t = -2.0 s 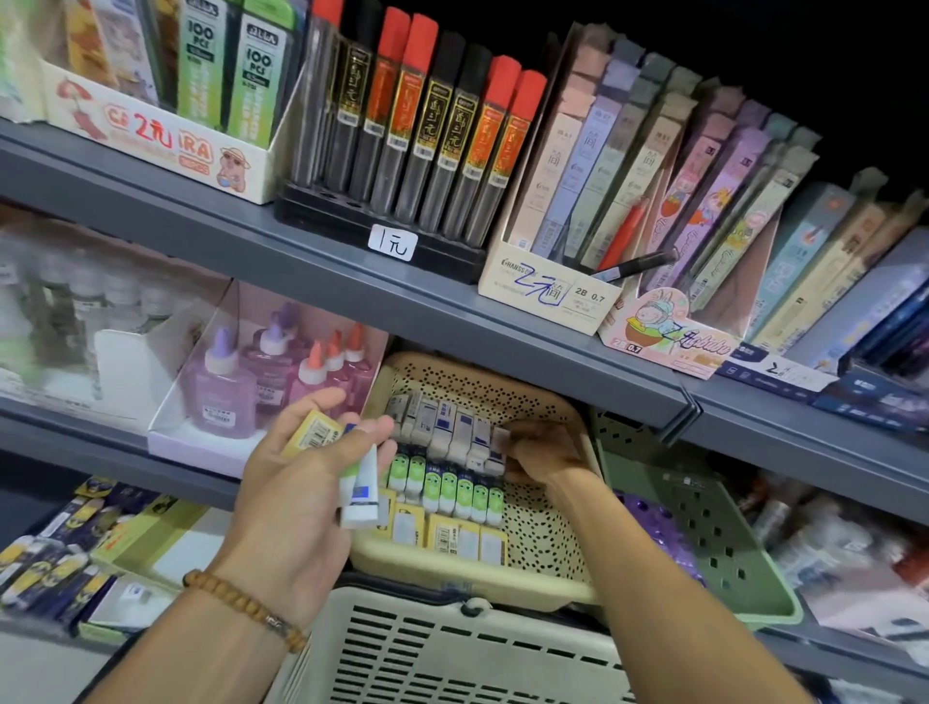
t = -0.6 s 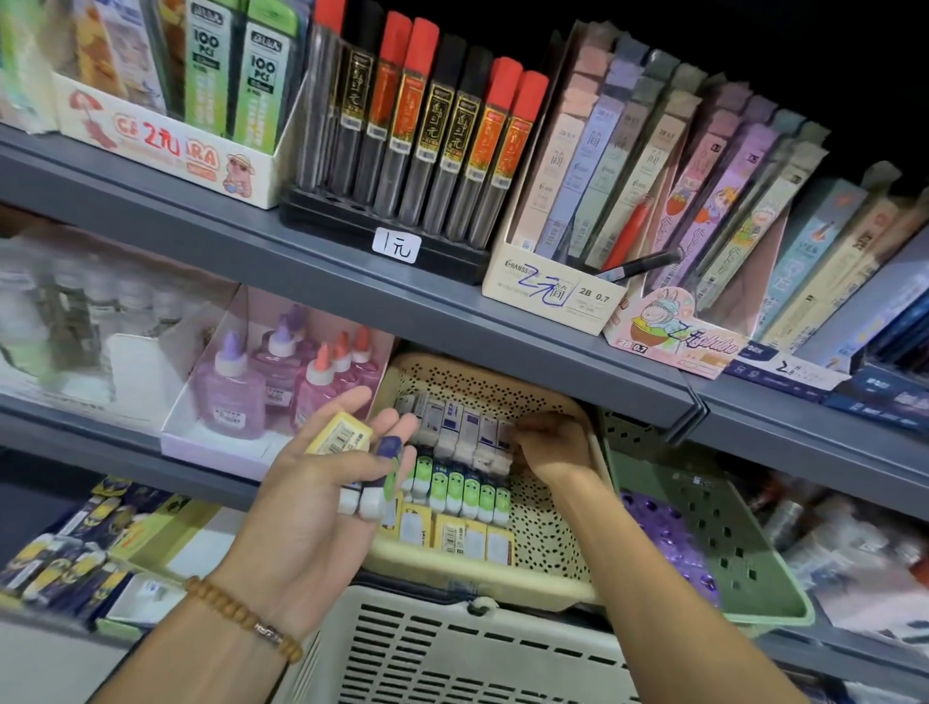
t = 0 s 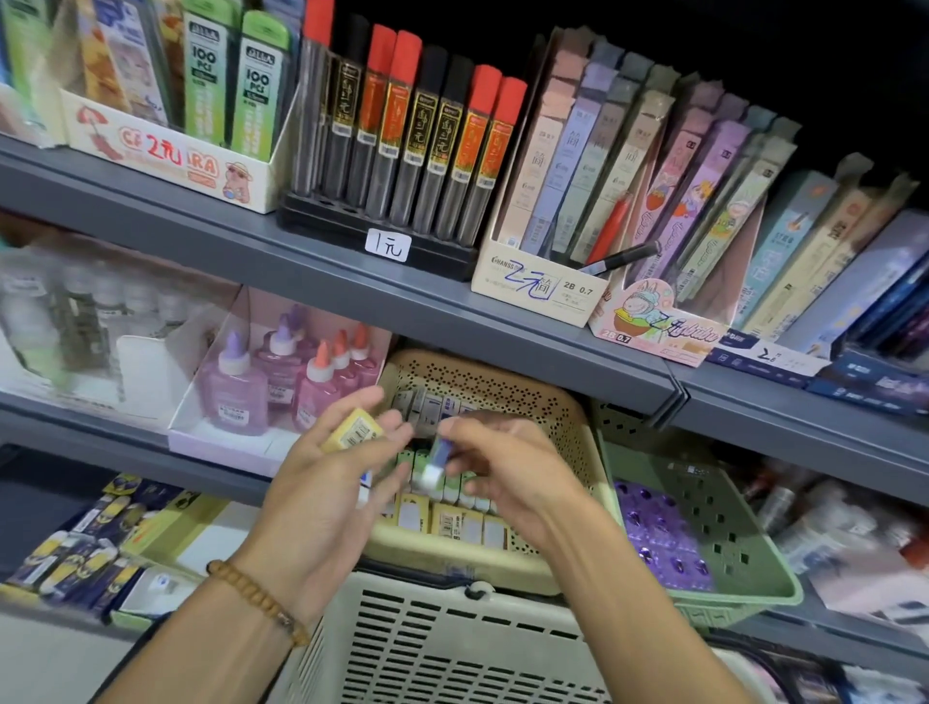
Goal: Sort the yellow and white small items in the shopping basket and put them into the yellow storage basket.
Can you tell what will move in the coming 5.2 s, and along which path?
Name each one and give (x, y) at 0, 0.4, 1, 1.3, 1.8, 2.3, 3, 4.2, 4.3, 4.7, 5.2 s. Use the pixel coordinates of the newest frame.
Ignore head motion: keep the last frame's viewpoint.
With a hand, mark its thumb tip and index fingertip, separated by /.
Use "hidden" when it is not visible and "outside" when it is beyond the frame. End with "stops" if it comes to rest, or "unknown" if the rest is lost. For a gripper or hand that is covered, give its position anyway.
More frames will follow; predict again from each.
green eraser with dark cap: (434, 462) (470, 480) (479, 485) stops
yellow eraser: (353, 431) (340, 445) (401, 456) (445, 443) hidden hidden hidden hidden hidden hidden hidden
white and blue eraser: (363, 488) (337, 492) (359, 488) (350, 500) (370, 471) (366, 493) (409, 390) hidden hidden hidden hidden
left hand: (407, 442)/(395, 393) (350, 413)/(380, 410) (412, 457)/(407, 432) (381, 464)/(396, 439) (416, 475)/(417, 467) (414, 458)/(401, 455) (362, 477)/(361, 466) outside outside outside outside
right hand: (432, 433)/(434, 437) (461, 449)/(468, 455) (428, 428)/(421, 439) (458, 435)/(451, 430) (464, 468)/(457, 472) (391, 484)/(388, 462) (420, 378)/(416, 373) (580, 653)/(575, 660) outside outside outside

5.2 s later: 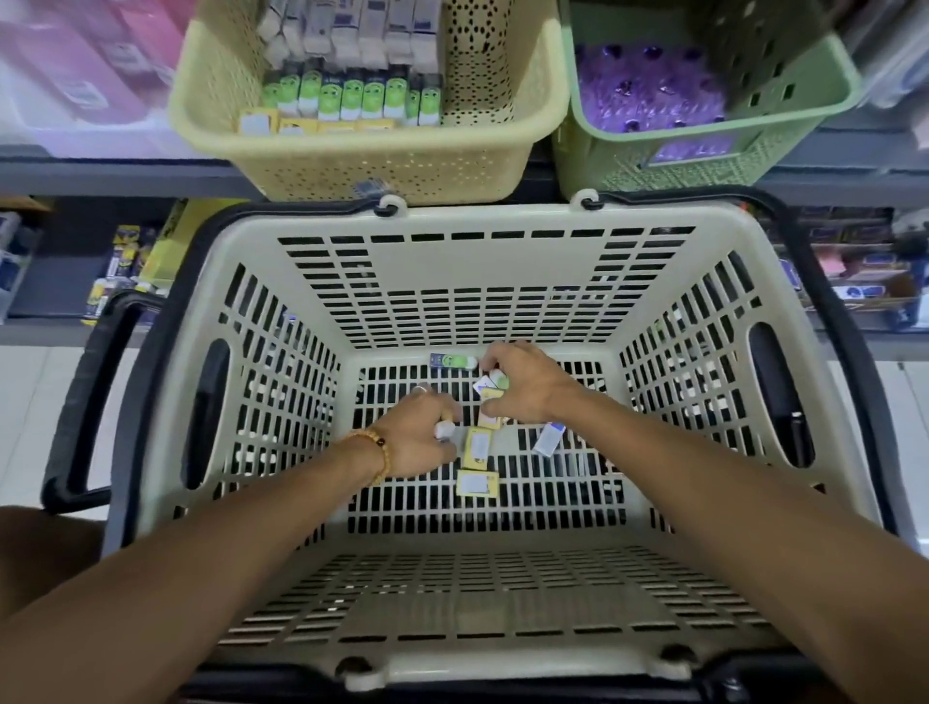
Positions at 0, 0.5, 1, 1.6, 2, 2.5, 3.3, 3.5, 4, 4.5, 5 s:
yellow eraser: hidden hidden hidden (466, 387) (446, 400) (462, 410) (508, 399) (523, 402) (497, 360) (328, 258) (63, 42)
white and blue eraser: (444, 430) hidden hidden (437, 446) (438, 441) hidden hidden hidden hidden hidden outside
white and blue eraser: (549, 438) (549, 438) (549, 438) (533, 442) (525, 442) (515, 415) (536, 412) (537, 408) (516, 368) (392, 248) outside
yellow eraser: (496, 380) (504, 401) (552, 380) (548, 406) (533, 404) (556, 386) (580, 376) (584, 374) (592, 346) (501, 94) outside
yellow eraser: (491, 414) (527, 411) (563, 409) (558, 438) (543, 436) (565, 416) (584, 404) (585, 403) (588, 382) (534, 213) (408, 45)
green eraser with dark cap: (453, 361) (453, 361) (453, 361) hidden hidden hidden hidden hidden hidden (352, 312) (147, 92)
small white-tipped eraser: (483, 385) (488, 392) (565, 356) (576, 386) (555, 378) (579, 366) (603, 354) (604, 355) (560, 355) (453, 161) (332, 12)
left hand: (462, 448)/(463, 419) (482, 504)/(496, 429) (475, 489)/(497, 449) (465, 385)/(462, 368) (454, 408)/(453, 386) (467, 433)/(467, 416) (514, 421)/(521, 390) (525, 420)/(525, 394) (508, 398)/(506, 370) (408, 296)/(363, 244) (196, 68)/(133, 10)
right hand: (483, 410)/(481, 366) (491, 429)/(497, 398) (541, 383)/(556, 369) (534, 417)/(569, 382) (524, 418)/(548, 375) (546, 397)/(560, 381) (564, 382)/(581, 371) (567, 379)/(582, 372) (572, 355)/(564, 348) (522, 155)/(491, 162) (379, 16)/(372, 20)

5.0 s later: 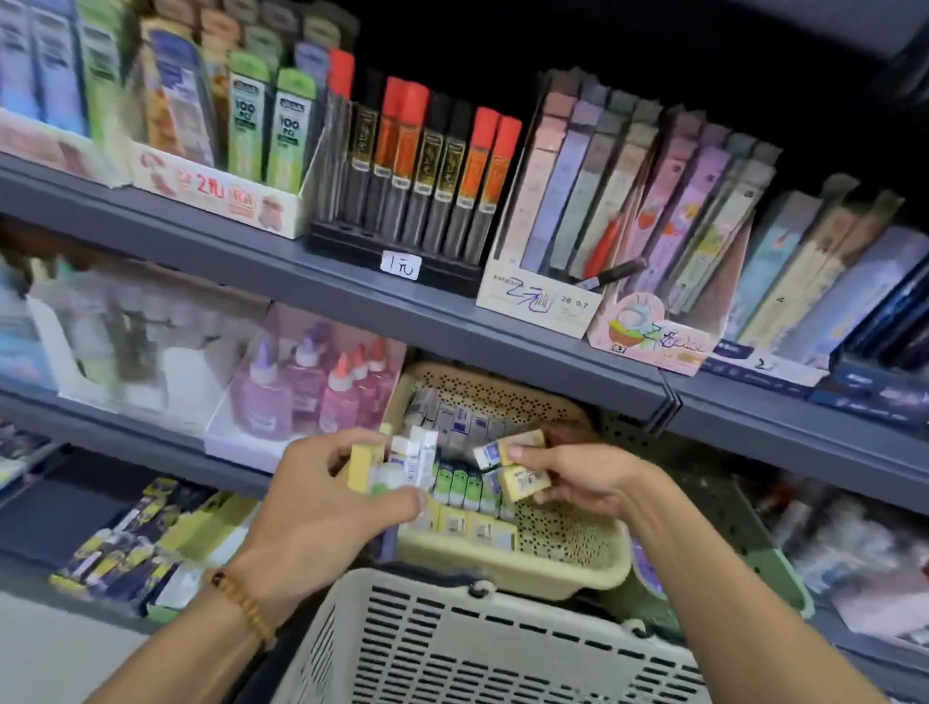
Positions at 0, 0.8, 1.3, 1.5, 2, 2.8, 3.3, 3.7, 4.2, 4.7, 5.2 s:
yellow eraser: (360, 467) (325, 429) (325, 431) (323, 432) (321, 428) (338, 433) (338, 431) (324, 425) (323, 427) (361, 451) (359, 448)
white and blue eraser: (404, 453) (361, 420) (365, 420) (362, 421) (361, 415) (379, 423) (379, 418) (366, 413) (365, 415) (399, 439) (477, 425)
white and blue eraser: (422, 456) (382, 415) (384, 417) (382, 417) (380, 411) (397, 420) (397, 415) (383, 409) (382, 414) (413, 433) (487, 417)
yellow eraser: (521, 446) (468, 415) (415, 490) (398, 485) stops
yellow eraser: (524, 480) (510, 446) (469, 504) (463, 496) (472, 492) (472, 524) (472, 524) (463, 515) (424, 500) stops
green eraser with dark cap: (388, 501) (356, 466) (360, 469) (358, 471) (359, 468) (375, 477) (375, 475) (364, 468) (359, 469) (377, 490) (388, 485)
small white-tipped eraser: (488, 456) (464, 487) (447, 509) (439, 505) (436, 487) (509, 475) (505, 490) hidden hidden hidden (496, 487)
left hand: (426, 496)/(397, 450) (399, 443)/(383, 400) (403, 445)/(385, 406) (399, 447)/(383, 404) (399, 441)/(382, 407) (414, 450)/(398, 425) (412, 448)/(396, 421) (397, 442)/(381, 426) (394, 448)/(379, 428) (425, 490)/(408, 450) (419, 454)/(407, 441)
right hand: (505, 454)/(498, 452) (470, 417)/(463, 417) (412, 474)/(431, 489) (414, 468)/(419, 471) (445, 465)/(454, 468) (519, 469)/(517, 466) (510, 485)/(518, 488) (456, 526)/(469, 509) (420, 472)/(405, 466) (388, 453)/(387, 449) (494, 411)/(486, 404)

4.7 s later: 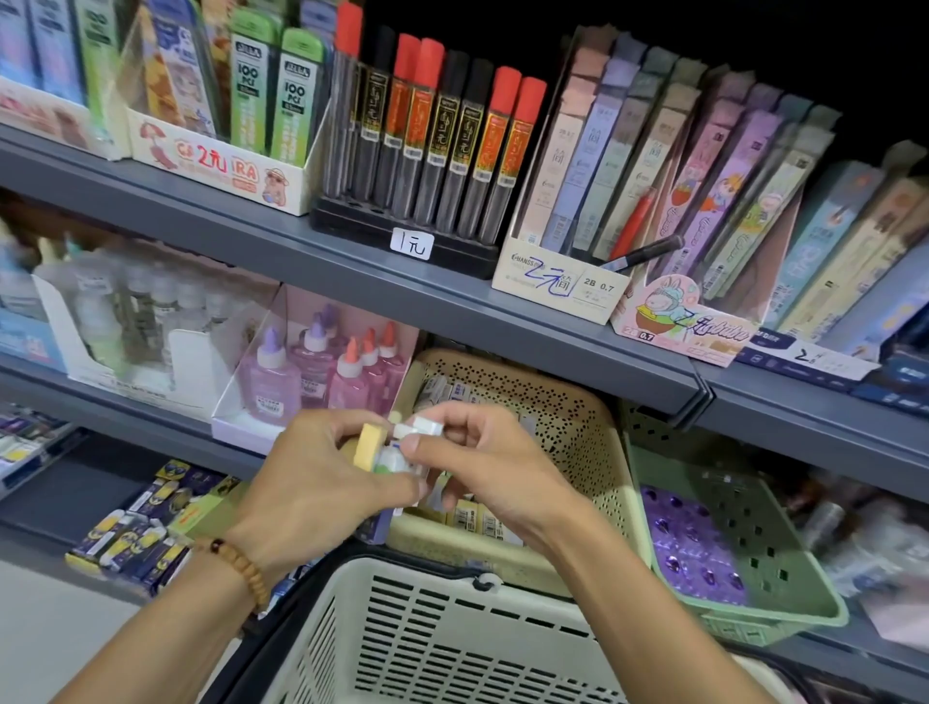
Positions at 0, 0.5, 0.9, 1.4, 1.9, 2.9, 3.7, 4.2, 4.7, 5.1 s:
yellow eraser: (369, 444) (368, 441) (341, 425) (345, 443) (363, 446) (363, 428) (503, 490) (484, 501) (464, 513) hidden
white and blue eraser: (409, 433) (491, 418) (478, 409) hidden hidden hidden hidden hidden hidden hidden
white and blue eraser: (424, 427) (502, 410) (492, 408) hidden hidden hidden hidden hidden hidden hidden
yellow eraser: hidden hidden hidden hidden hidden (331, 454) (407, 446) (426, 462) (506, 510) (502, 514)
yellow eraser: hidden hidden hidden (331, 492) (339, 495) (315, 495) (357, 506) (370, 529) (390, 504) (432, 451)
green eraser with dark cap: (385, 486) (398, 481) (381, 463) (378, 445) (480, 395) (420, 426) hidden hidden hidden hidden
left hand: (436, 488)/(419, 445) (430, 448)/(418, 434) (409, 421)/(396, 417) (381, 406)/(385, 399) (393, 399)/(394, 414) (368, 421)/(380, 415) (404, 461)/(424, 449) (425, 459)/(446, 453) (385, 503)/(424, 421) (431, 452)/(428, 410)
right hand: (398, 447)/(396, 442) (510, 405)/(502, 396) (490, 390)/(490, 390) (475, 380)/(474, 390) (486, 410)/(487, 401) (422, 409)/(419, 411) (501, 474)/(495, 470) (443, 440)/(439, 444) (509, 488)/(497, 488) (457, 475)/(460, 465)

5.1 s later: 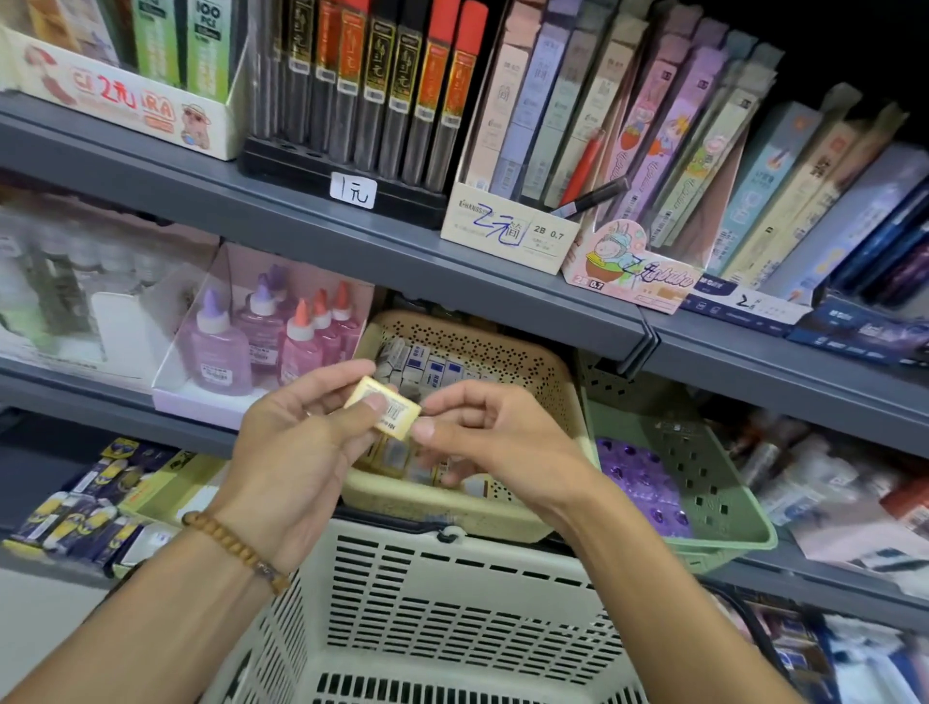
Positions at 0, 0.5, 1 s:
yellow eraser: (383, 408) (495, 477) (484, 485)
left hand: (382, 408)/(380, 368) (454, 497)/(459, 473) (437, 462)/(434, 438)
right hand: (411, 431)/(415, 422) (498, 462)/(495, 462) (525, 414)/(509, 416)

